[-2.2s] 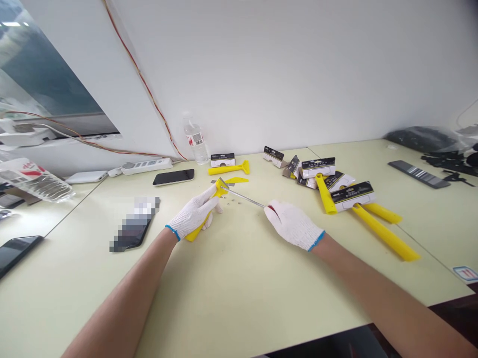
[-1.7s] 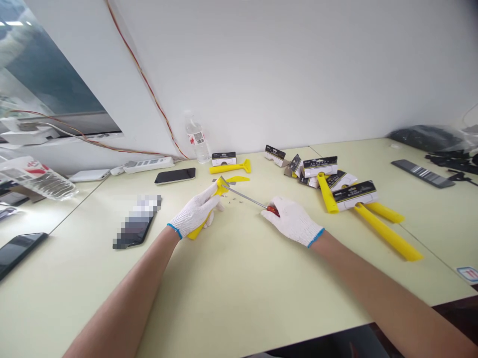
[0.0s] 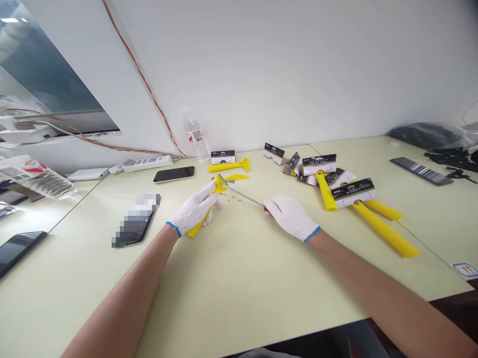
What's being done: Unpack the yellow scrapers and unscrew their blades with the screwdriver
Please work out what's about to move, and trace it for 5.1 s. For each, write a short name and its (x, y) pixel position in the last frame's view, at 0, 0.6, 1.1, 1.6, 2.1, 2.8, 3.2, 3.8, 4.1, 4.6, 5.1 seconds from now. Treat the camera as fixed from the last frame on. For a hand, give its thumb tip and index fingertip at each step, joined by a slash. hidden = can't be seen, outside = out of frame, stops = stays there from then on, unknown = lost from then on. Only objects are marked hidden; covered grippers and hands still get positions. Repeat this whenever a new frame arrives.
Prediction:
left hand: (216, 197)/(222, 199) (220, 195)/(225, 199) (219, 195)/(224, 195) stops

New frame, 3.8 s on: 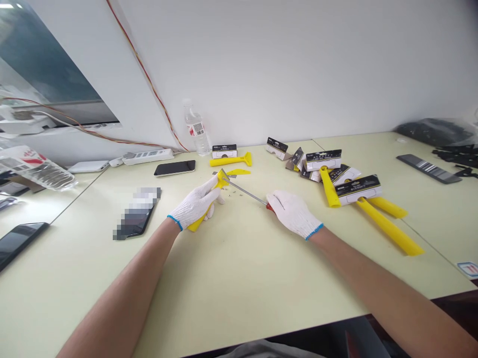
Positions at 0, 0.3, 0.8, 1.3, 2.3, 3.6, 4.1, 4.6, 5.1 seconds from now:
red-handled screwdriver: (261, 200) (260, 200) (261, 201) (261, 200) (260, 200) (260, 200) (263, 197) (265, 194) (270, 187)
right hand: (268, 198)/(272, 209) (261, 206)/(271, 211) (264, 203)/(271, 212) (266, 201)/(271, 214) (263, 205)/(270, 212) (262, 204)/(271, 211) (273, 198)/(276, 211) (275, 199)/(278, 203) (280, 191)/(284, 201)

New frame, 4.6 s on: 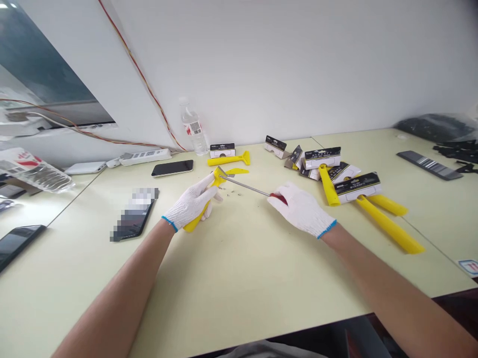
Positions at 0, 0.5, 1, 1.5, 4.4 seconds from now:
yellow scraper: (205, 199) (205, 198) (210, 200) (210, 201) (194, 196)
red-handled screwdriver: (263, 193) (268, 186) (277, 184) (287, 188) hidden
left hand: (219, 191)/(223, 181) (217, 188)/(221, 179) (222, 187)/(226, 176) (225, 189)/(225, 177) (207, 179)/(202, 187)
right hand: (273, 198)/(277, 202) (278, 190)/(283, 199) (276, 186)/(279, 185) (226, 178)/(227, 182) unknown

